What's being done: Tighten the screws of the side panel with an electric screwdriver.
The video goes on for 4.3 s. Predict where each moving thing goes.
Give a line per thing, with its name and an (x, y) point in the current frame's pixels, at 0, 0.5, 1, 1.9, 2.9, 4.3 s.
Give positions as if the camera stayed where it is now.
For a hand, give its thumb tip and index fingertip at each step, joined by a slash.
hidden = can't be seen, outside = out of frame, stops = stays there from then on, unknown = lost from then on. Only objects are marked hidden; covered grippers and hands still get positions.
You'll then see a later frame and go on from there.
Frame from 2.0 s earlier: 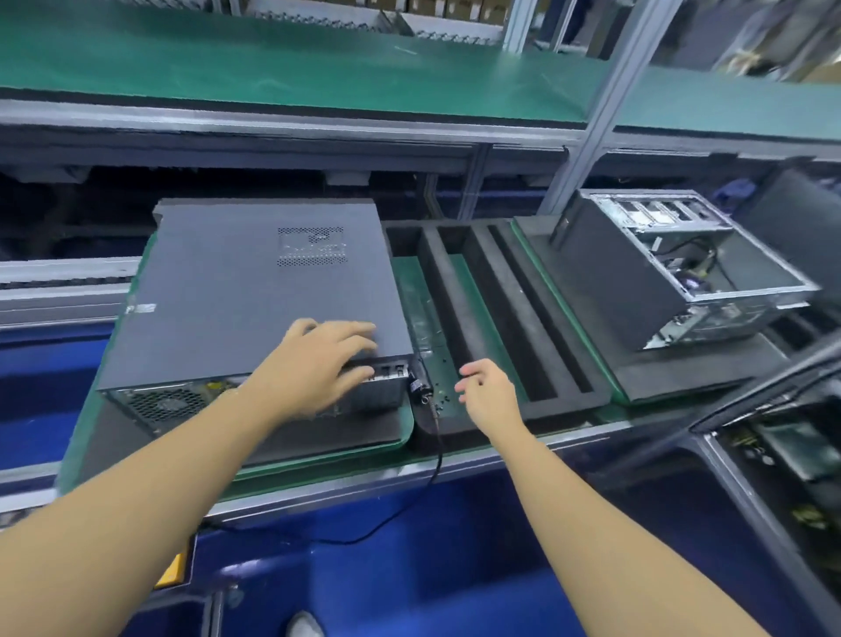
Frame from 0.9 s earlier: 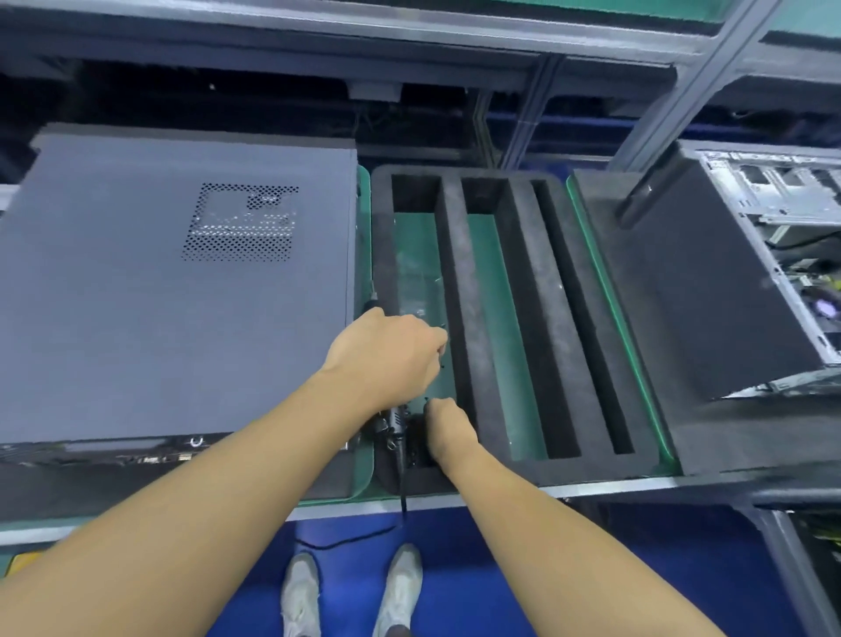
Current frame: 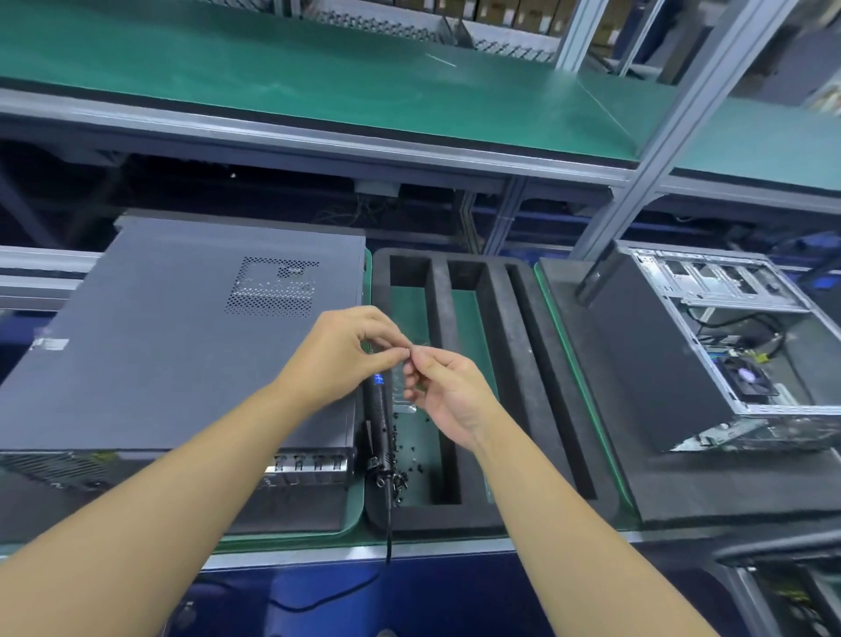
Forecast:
black electric screwdriver: (381, 410) (377, 409) (392, 438) (129, 517) (205, 598) outside
small silver screw: hidden hidden hidden (127, 340) (221, 423) hidden
left hand: (401, 354)/(406, 351) (311, 335)/(314, 328) (278, 313)/(280, 305) (146, 328)/(170, 322) (232, 406)/(241, 411) (262, 460)/(280, 404)
right hand: (409, 359)/(398, 360) (362, 414)/(388, 400) (385, 430)/(380, 436) (122, 553)/(152, 427) (188, 620)/(239, 497) outside/(297, 585)

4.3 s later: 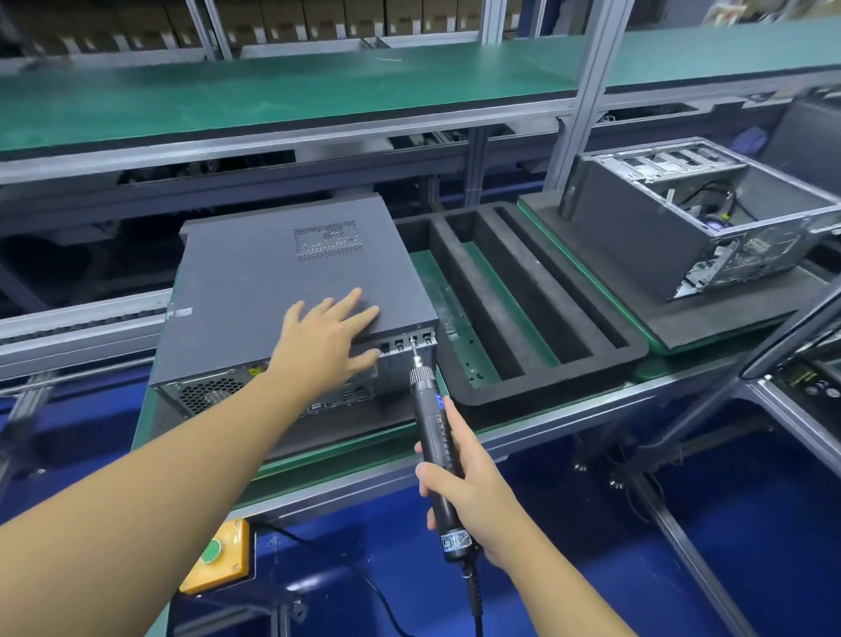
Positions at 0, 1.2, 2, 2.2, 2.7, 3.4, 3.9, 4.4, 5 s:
black electric screwdriver: (438, 453) (456, 432) (462, 429) (463, 427) (478, 435) (542, 340) (540, 331) stops
left hand: (375, 343)/(373, 305) (417, 332)/(422, 300) (415, 334)/(424, 300) (412, 337)/(424, 300) (394, 339)/(423, 302) (487, 367)/(497, 372) (467, 323)/(468, 318) (449, 313)/(454, 311) (448, 312)/(456, 309)
right hand: (417, 473)/(440, 395) (436, 457)/(451, 380) (437, 433)/(446, 371) (438, 431)/(445, 368) (459, 449)/(470, 370) (531, 339)/(524, 333) (532, 333)/(521, 323) stops

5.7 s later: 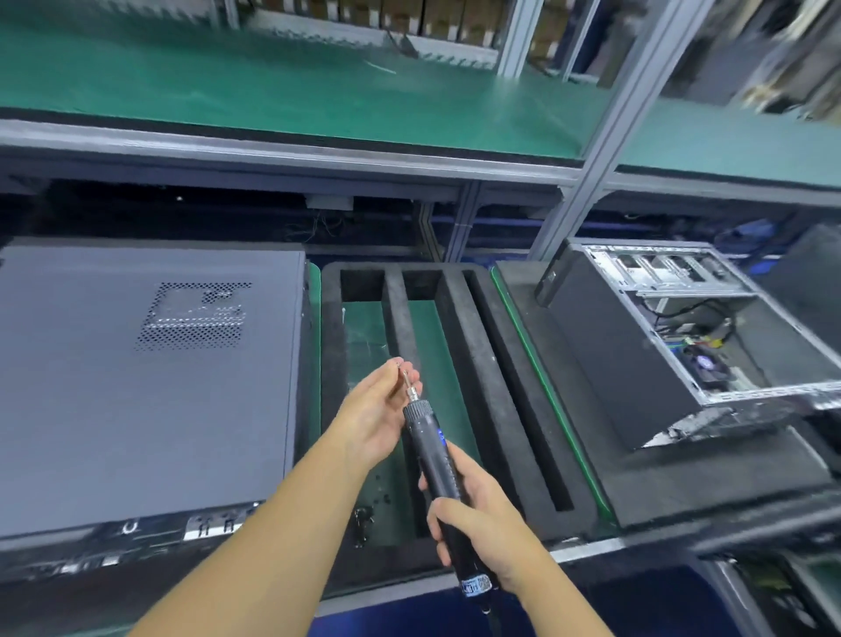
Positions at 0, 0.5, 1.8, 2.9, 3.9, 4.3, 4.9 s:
black electric screwdriver: (444, 489) outside outside outside outside outside outside
small silver screw: (401, 368) (301, 471) outside hidden hidden hidden hidden
left hand: (396, 363)/(408, 366) (315, 451)/(333, 458) outside outside outside outside outside
right hand: (434, 518)/(420, 448) outside/(302, 632) outside outside outside outside outside

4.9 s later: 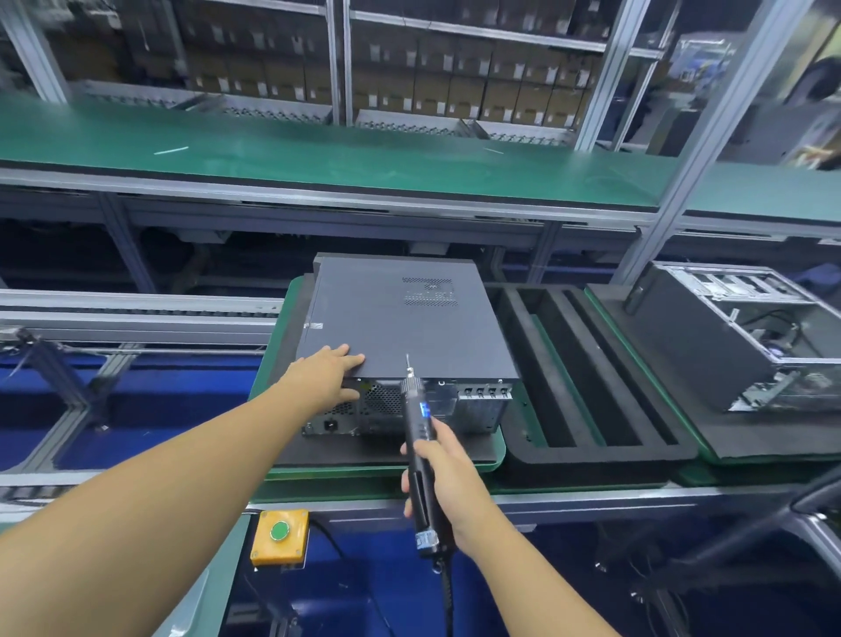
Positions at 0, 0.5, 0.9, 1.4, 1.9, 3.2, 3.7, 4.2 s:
black electric screwdriver: (422, 460) (552, 391) (534, 389) (510, 390) (526, 385) (182, 566) (181, 539) (139, 574)
left hand: (353, 390)/(360, 356) (418, 346)/(387, 341) (458, 333)/(453, 326) (448, 331)/(453, 323) (445, 325)/(449, 324) (78, 616)/(89, 611) outside/(158, 614) outside
right hand: (414, 450)/(406, 428) (552, 384)/(547, 364) (530, 384)/(528, 368) (502, 386)/(506, 374) (518, 373)/(522, 363) (167, 583)/(170, 548) (188, 556)/(174, 527) (136, 593)/(136, 561)

